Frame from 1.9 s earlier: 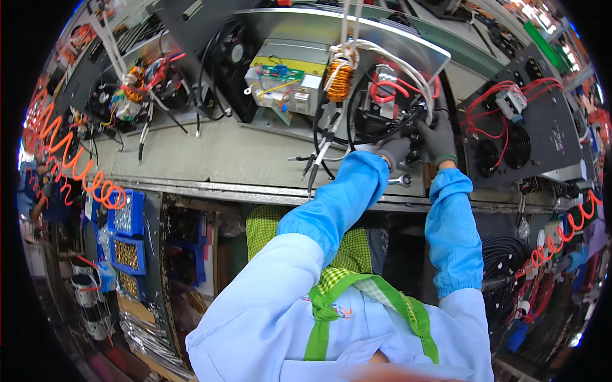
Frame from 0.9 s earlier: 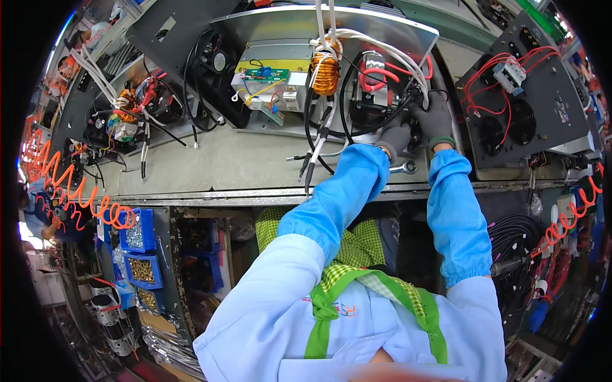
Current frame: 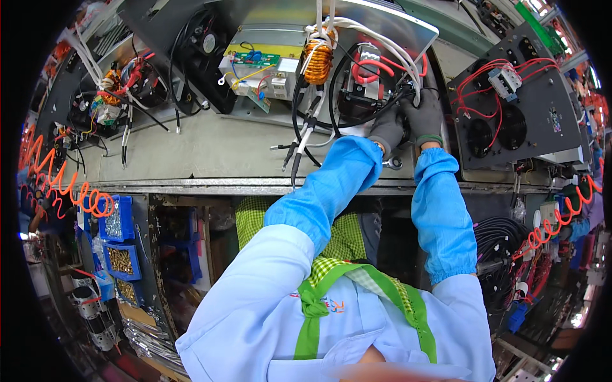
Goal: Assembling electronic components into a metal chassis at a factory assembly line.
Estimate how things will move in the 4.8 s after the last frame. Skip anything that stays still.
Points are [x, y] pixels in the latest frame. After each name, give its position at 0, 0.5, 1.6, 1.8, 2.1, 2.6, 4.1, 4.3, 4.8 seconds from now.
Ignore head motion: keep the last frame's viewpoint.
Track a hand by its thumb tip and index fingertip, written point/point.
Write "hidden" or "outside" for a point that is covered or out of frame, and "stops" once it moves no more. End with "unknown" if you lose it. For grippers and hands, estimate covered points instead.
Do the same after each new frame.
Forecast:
silver combination wrench: [386, 163] [386, 163] [396, 163] [402, 168] [400, 151] [400, 148] [406, 151] [402, 152] [407, 146]
left hand: [402, 113]/[399, 110] [373, 178]/[371, 169] [407, 140]/[407, 146] [412, 162]/[414, 160] [406, 195]/[391, 149] [410, 191]/[398, 145] [411, 182]/[409, 180] [408, 180]/[410, 171] [418, 157]/[405, 159]

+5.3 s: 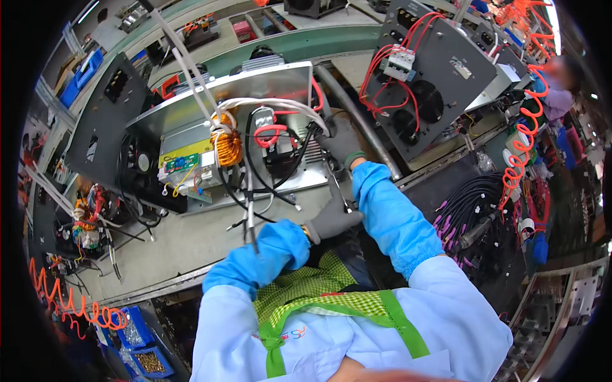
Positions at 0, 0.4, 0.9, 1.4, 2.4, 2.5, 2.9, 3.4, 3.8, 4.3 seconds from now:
silver combination wrench: [338, 187] [339, 182] [341, 193] [322, 179] [142, 315] [160, 342] [169, 350] stops
left hand: [358, 214]/[332, 178] [359, 206]/[345, 176] [359, 223]/[329, 186] [333, 193]/[331, 188] [164, 344]/[155, 341] [171, 352]/[163, 349] [177, 354]/[171, 355] outside outside outside
right hand: [319, 137]/[329, 124] [319, 136]/[332, 125] [319, 138]/[331, 125] [329, 133]/[342, 112] [314, 58]/[319, 53] [316, 58]/[319, 53] [270, 180]/[258, 173] [265, 165]/[250, 150] [243, 194]/[226, 184] [265, 233]/[238, 226]

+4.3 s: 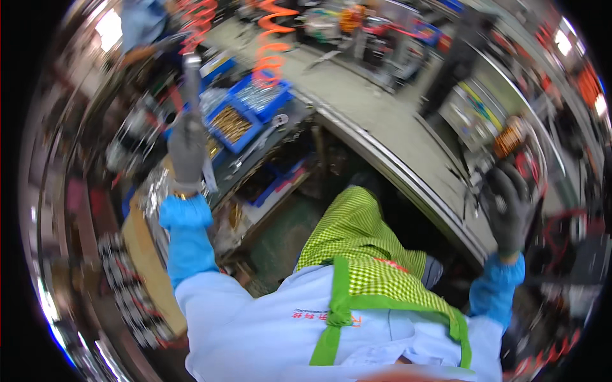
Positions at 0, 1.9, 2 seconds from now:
flat metal strip: [196, 119] [482, 205] [483, 207]
left hand: [197, 128]/[197, 124] [481, 229]/[484, 226] [487, 235]/[491, 231]
right hand: [493, 195]/[498, 175] [496, 202]/[497, 206] [496, 203]/[498, 206]

